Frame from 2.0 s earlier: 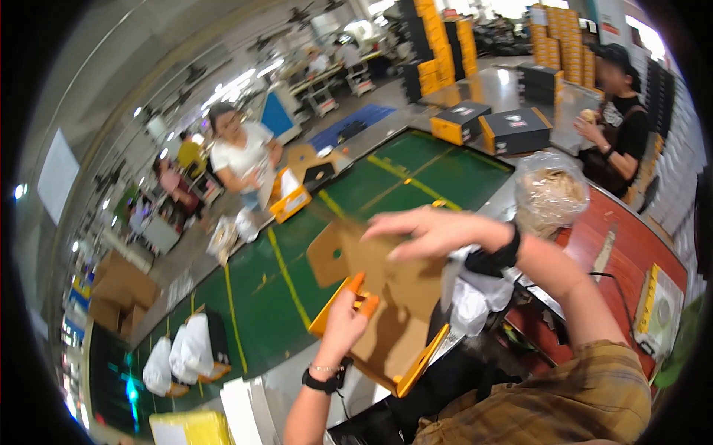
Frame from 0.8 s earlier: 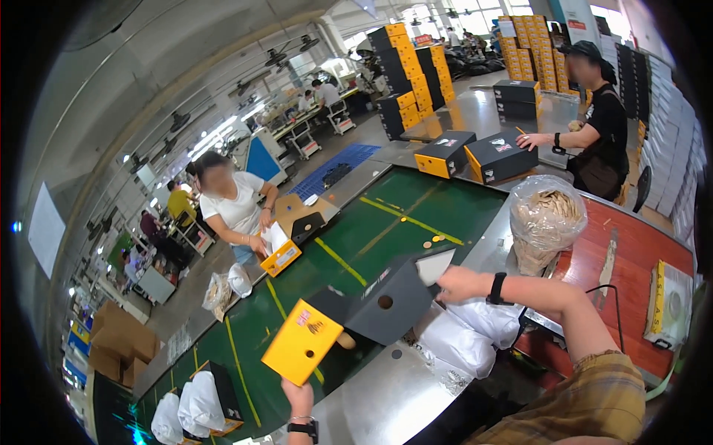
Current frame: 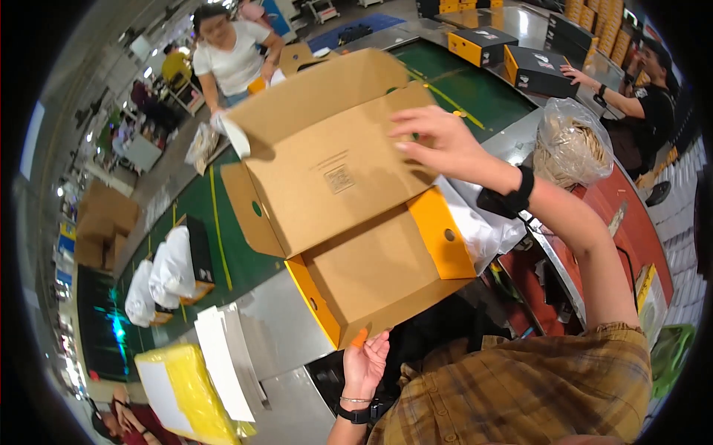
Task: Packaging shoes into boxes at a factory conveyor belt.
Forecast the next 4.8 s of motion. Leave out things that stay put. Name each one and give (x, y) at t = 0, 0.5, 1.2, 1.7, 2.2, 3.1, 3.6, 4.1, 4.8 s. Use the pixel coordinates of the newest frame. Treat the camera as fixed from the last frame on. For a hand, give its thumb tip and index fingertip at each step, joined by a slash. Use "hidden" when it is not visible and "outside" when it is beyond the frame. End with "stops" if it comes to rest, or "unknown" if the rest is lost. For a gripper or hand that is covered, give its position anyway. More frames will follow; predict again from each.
orange and black shoebox: (356, 228) (347, 259) stops
shoe wrapped in white tissue: (468, 231) (450, 228) (374, 295) (359, 299) (360, 292) stops
left hand: (358, 333)/(371, 326) (356, 339)/(374, 340) (364, 346)/(372, 338) (376, 347)/(365, 332) (337, 366)/(334, 354) (348, 357)/(348, 347) (352, 354)/(352, 342) (353, 356)/(354, 345) (357, 356)/(357, 345)
right hand: (406, 159)/(390, 131) (455, 242)/(455, 194) (394, 299)/(345, 282) (416, 330)/(384, 287) (397, 307)/(358, 278) (394, 306)/(359, 273) stops

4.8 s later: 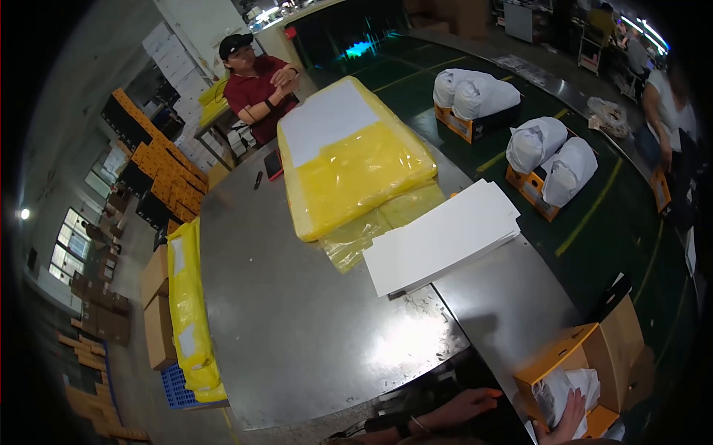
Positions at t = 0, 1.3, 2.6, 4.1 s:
left hand: (496, 403)/(502, 394) (424, 312)/(399, 261) (462, 314)/(447, 267) (365, 202)/(337, 154)
right hand: (538, 423)/(573, 392) (539, 426)/(563, 397) (531, 425)/(554, 395) (531, 424)/(561, 392)

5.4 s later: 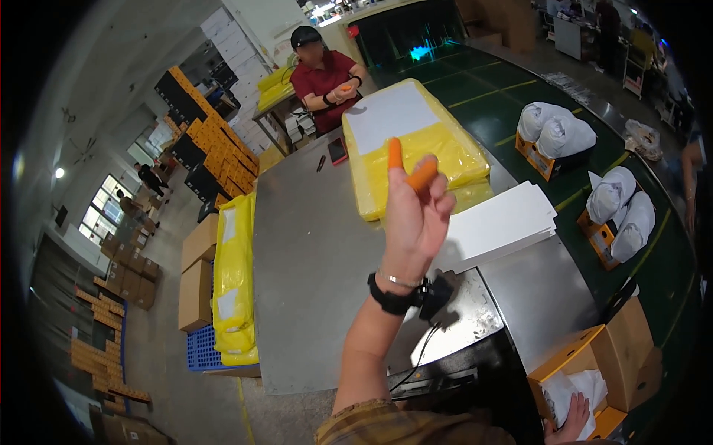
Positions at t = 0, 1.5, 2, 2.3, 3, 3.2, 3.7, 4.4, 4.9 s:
white paper divider sheet: (494, 225) (494, 225) (494, 225) (494, 225) (487, 223) (483, 221) (637, 349) (573, 372) (578, 392)
left hand: (415, 163)/(400, 141) (577, 129)/(548, 89) (627, 215)/(626, 193) (504, 279)/(499, 242) (490, 249)/(483, 240) (481, 248)/(480, 247) (594, 366)/(596, 361) (565, 391)/(564, 389) (566, 399)/(566, 395)
right hand: (546, 422)/(574, 394) (550, 422)/(576, 395) (554, 422)/(583, 390) (551, 433)/(588, 403) (542, 436)/(580, 407) (543, 432)/(576, 406) (537, 436)/(568, 411) (542, 440)/(577, 413) (591, 419)/(592, 412)

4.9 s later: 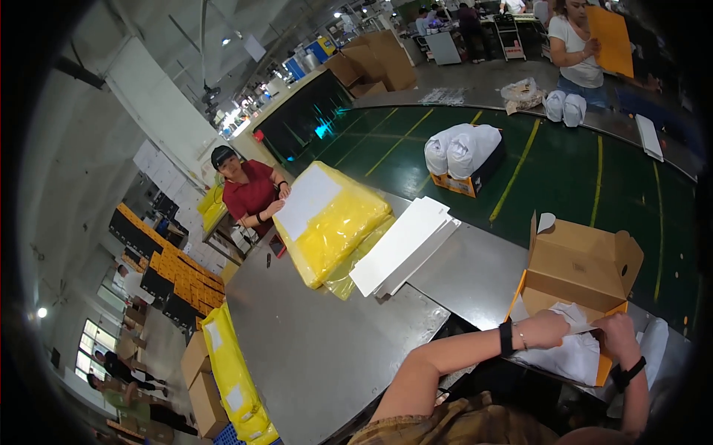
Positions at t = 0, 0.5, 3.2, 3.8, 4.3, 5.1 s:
shoe wrapped in white tissue: (649, 356) (649, 356) hidden (597, 340) (615, 291) (589, 342)
left hand: (555, 336)/(552, 333) (520, 334)/(518, 335) (453, 199)/(398, 154) (245, 270)/(235, 257) (581, 396)/(585, 293) (395, 90)/(377, 79)
right hand: (601, 334)/(596, 328) (632, 341)/(637, 313) unknown

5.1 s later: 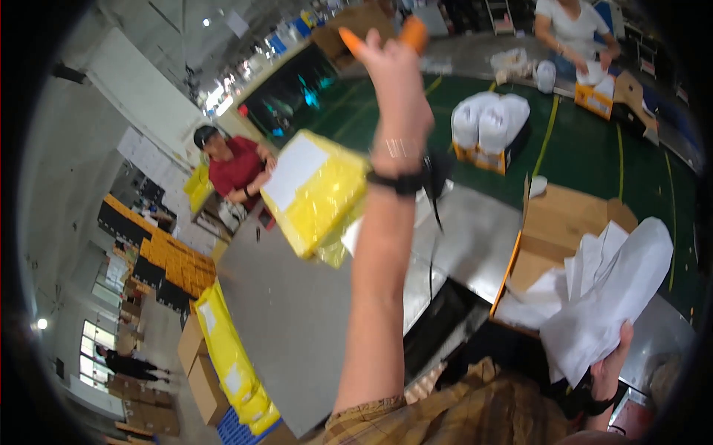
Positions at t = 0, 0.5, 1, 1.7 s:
shoe wrapped in white tissue: (610, 295) (600, 280) (581, 205) (569, 269)
left hand: (408, 44)/(387, 36) (586, 271)/(570, 229) (552, 257)/(568, 191) (537, 275)/(569, 264)
right hand: (625, 322)/(615, 300) (634, 285)/(616, 274) (568, 298)/(582, 266) (549, 328)/(558, 298)

